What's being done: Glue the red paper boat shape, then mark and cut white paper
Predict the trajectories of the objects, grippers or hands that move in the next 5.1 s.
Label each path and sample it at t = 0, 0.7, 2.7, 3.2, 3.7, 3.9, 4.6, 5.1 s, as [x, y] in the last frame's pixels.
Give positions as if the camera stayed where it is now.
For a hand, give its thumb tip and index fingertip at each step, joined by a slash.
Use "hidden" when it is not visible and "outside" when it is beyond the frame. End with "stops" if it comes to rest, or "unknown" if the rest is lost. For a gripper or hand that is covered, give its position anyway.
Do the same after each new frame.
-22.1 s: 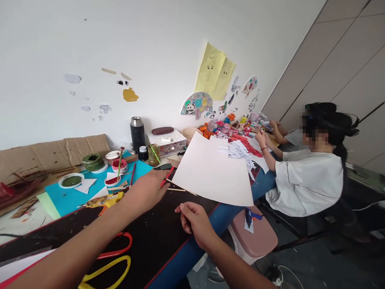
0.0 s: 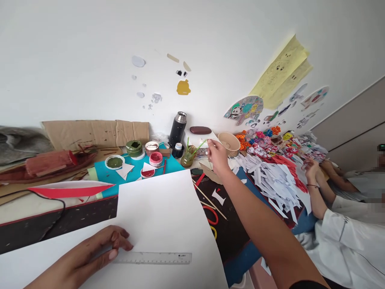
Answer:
large white paper sheet with red back: [144, 237] [135, 251] hidden hidden hidden [130, 251] [120, 280] [147, 272]
clear plastic ruler: [150, 258] [138, 214] hidden hidden hidden [131, 189] [109, 215] [123, 243]
red pencil: [165, 166] [165, 166] [164, 169] [179, 171] [213, 188] [221, 192] [195, 212] [171, 215]
left hand: [118, 251]/[122, 249] [101, 228]/[108, 216] unknown
right hand: [207, 138]/[206, 141] [202, 193]/[201, 196] [164, 176]/[161, 175] [179, 175]/[175, 175] [213, 192]/[208, 189] [220, 195]/[218, 191] [189, 210]/[194, 211] [168, 218]/[158, 215]

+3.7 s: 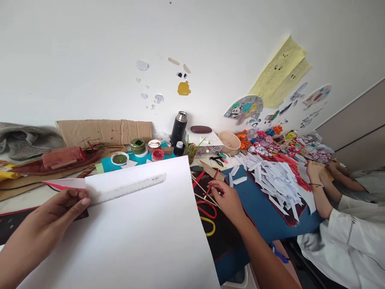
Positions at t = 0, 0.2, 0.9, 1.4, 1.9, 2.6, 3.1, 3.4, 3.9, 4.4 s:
large white paper sheet with red back: hidden [133, 238] [124, 263] [148, 259] stops
clear plastic ruler: hidden [134, 182] [114, 204] [126, 229] [161, 229] [117, 247] [105, 233] [106, 232] [113, 228] [106, 231]
red pencil: [212, 183] [220, 187] [192, 201] [171, 205] [190, 196] [171, 199] stops
right hand: [212, 187]/[208, 184] [219, 189]/[217, 187] [187, 199]/[192, 200] [168, 208]/[159, 206] [186, 199]/[181, 197] [166, 199]/[163, 200] stops

